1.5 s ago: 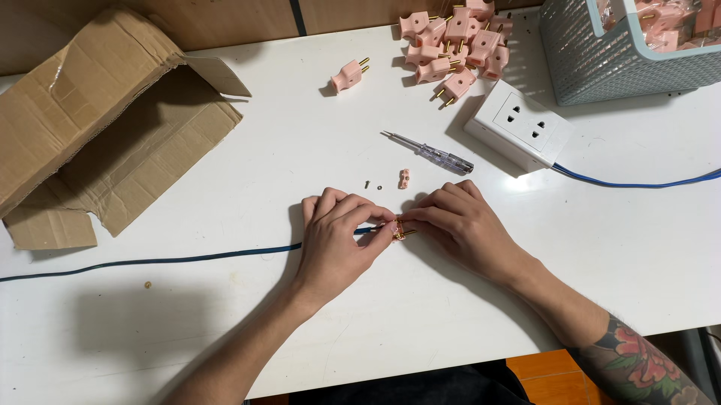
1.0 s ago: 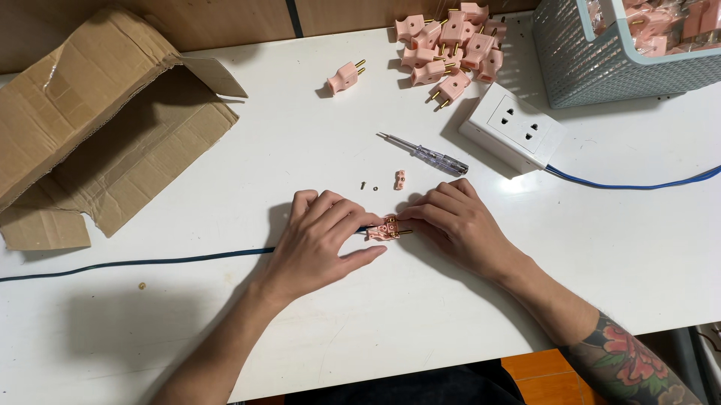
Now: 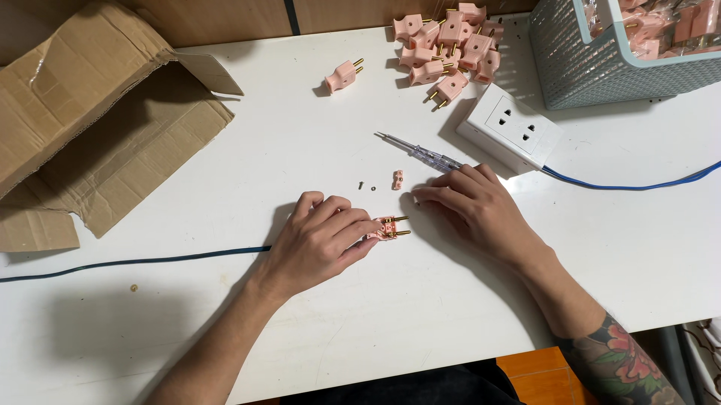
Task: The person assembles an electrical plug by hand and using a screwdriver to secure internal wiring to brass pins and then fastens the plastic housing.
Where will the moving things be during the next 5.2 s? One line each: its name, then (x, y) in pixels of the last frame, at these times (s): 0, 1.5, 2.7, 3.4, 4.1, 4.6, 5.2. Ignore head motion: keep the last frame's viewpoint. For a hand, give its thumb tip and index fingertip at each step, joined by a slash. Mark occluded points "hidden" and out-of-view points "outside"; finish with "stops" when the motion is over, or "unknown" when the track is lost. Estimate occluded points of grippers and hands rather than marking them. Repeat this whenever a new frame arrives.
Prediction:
clear-handled screwdriver: (422, 154) (422, 154) (422, 154) (422, 154) (422, 154) (422, 154) (481, 146)
left hand: (373, 229)/(372, 232) (372, 233)/(366, 232) (372, 233)/(373, 218) (372, 232)/(371, 228) stops
right hand: (424, 199)/(417, 195) (388, 226)/(394, 219) (382, 226)/(392, 219) (382, 230)/(393, 216) (390, 230)/(392, 213) (386, 233)/(395, 209) (469, 154)/(489, 136)

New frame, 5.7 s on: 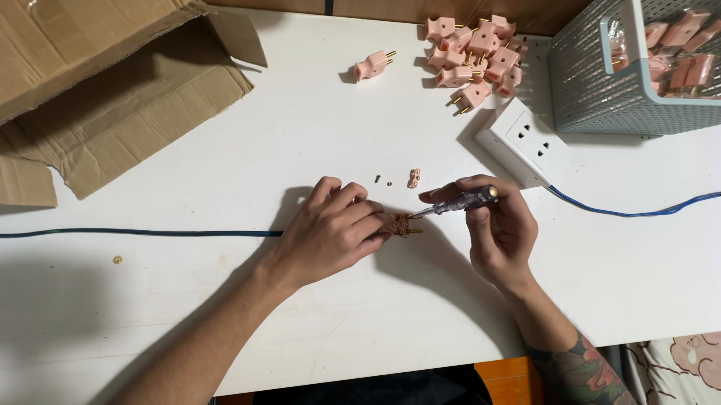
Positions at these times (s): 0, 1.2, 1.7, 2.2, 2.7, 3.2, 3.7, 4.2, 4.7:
clear-handled screwdriver: (453, 204) (441, 220) (436, 211) (432, 217) (432, 213) (433, 218) (434, 214) stops
left hand: (386, 226)/(380, 226) (390, 228)/(385, 224) (388, 228)/(404, 181) stops
right hand: (465, 206)/(453, 184) (429, 233)/(451, 205) (450, 237)/(441, 200) (425, 226)/(447, 207) (440, 238)/(431, 208) (421, 230)/(441, 209) (442, 224)/(432, 210) (430, 217)/(440, 204) (429, 216)/(442, 201)

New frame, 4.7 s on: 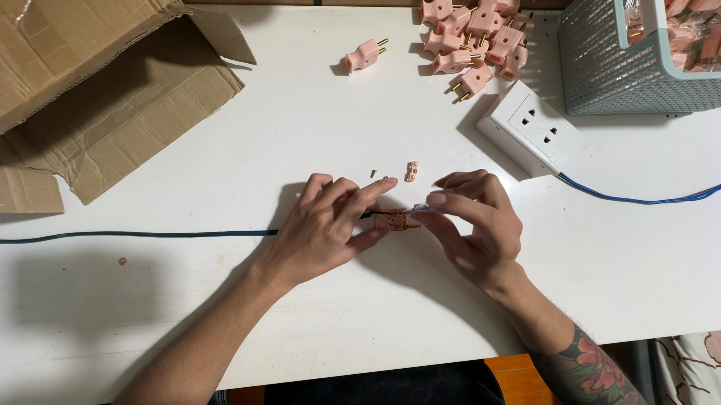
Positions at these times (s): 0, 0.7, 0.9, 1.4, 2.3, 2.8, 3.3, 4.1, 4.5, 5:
clear-handled screwdriver: (420, 209) (419, 215) (421, 210) (432, 217) (426, 213) (478, 148) (450, 155) stops
dark blue cable: (188, 234) (180, 236) (175, 237) (164, 239) (164, 241) (162, 240) (181, 232) stops
left hand: (385, 225)/(394, 179) (387, 227)/(394, 181) (385, 227)/(391, 180) (385, 229)/(392, 179) (388, 229)/(394, 179) (388, 229)/(400, 199) (392, 228)/(390, 226) (394, 219)/(390, 217) (404, 220)/(402, 209) (397, 215)/(396, 210)
right hand: (421, 212)/(431, 197) (418, 218)/(414, 201) (419, 212)/(421, 197) (420, 223)/(423, 195) (418, 210)/(424, 199) (479, 156)/(499, 154) (427, 217)/(431, 197) (420, 220)/(422, 215) (421, 220)/(417, 215) (413, 215)/(408, 207)

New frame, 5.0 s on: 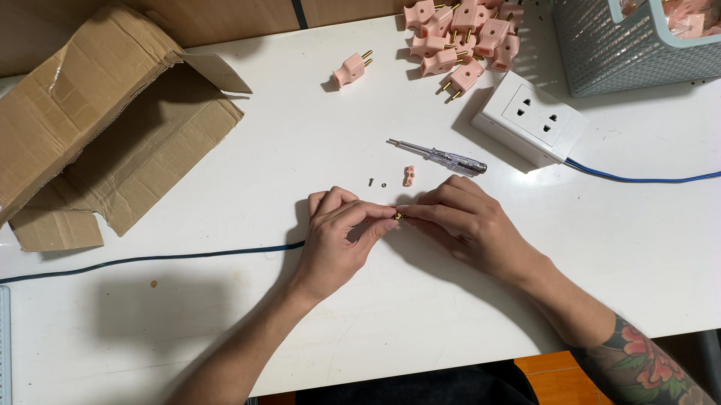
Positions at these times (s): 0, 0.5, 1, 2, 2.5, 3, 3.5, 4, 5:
left hand: (393, 220)/(392, 215) (392, 219)/(392, 215) (393, 220)/(394, 212) (392, 224)/(396, 218) (388, 221)/(392, 189) (388, 221)/(392, 188) (391, 225)/(395, 192) (385, 223)/(398, 212) (383, 214)/(393, 206)
right hand: (409, 219)/(402, 211) (406, 213)/(403, 209) (412, 210)/(411, 204) (400, 222)/(394, 216) (405, 220)/(401, 214) (401, 219)/(397, 213) (399, 222)/(395, 216) (402, 222)/(405, 214) (421, 211)/(418, 208)

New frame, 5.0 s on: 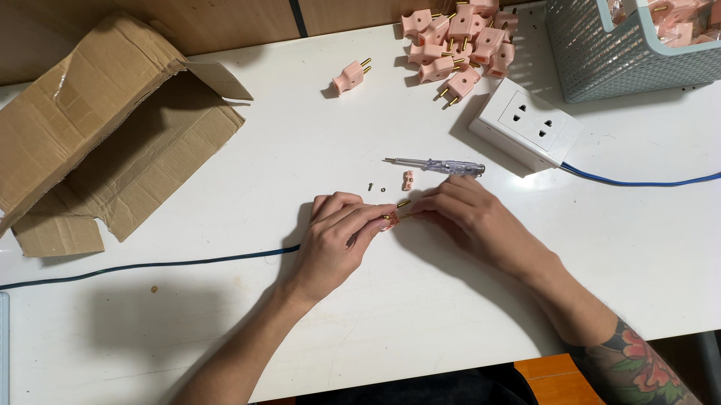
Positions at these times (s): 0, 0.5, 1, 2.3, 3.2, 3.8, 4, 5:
left hand: (382, 219)/(393, 210) (385, 221)/(392, 201) (386, 221)/(393, 199) (382, 220)/(393, 202) (380, 220)/(393, 204) (385, 225)/(392, 194) (381, 226)/(388, 203) (390, 218)/(390, 213)
right hand: (420, 215)/(417, 212) (409, 217)/(403, 214) (413, 215)/(406, 214) (412, 219)/(406, 219) (408, 219)/(401, 221) (406, 218)/(400, 216) stops

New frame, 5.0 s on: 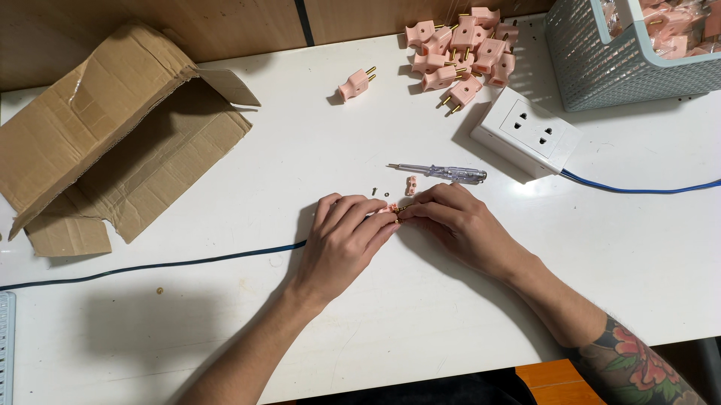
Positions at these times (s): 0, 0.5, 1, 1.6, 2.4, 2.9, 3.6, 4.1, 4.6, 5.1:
clear-handled screwdriver: (439, 172) (439, 172) (439, 172) (439, 172) (439, 172) (439, 172) (438, 176) (437, 177) (437, 177) (466, 161)
left hand: (394, 222)/(394, 217) (387, 226)/(390, 223) (384, 226)/(384, 229) (384, 229)/(386, 230) (388, 231)/(393, 220) (391, 232)/(389, 220) (391, 232)/(387, 229) (389, 227)/(386, 226) (387, 225)/(384, 218) (393, 231)/(385, 212)
right hand: (411, 220)/(406, 216) (411, 224)/(406, 221) (412, 218)/(409, 213) (407, 210)/(404, 208) (410, 219)/(406, 210) (419, 212)/(416, 207) (453, 185)/(453, 165) (412, 224)/(412, 222) (447, 193)/(445, 176) (476, 167)/(485, 152)

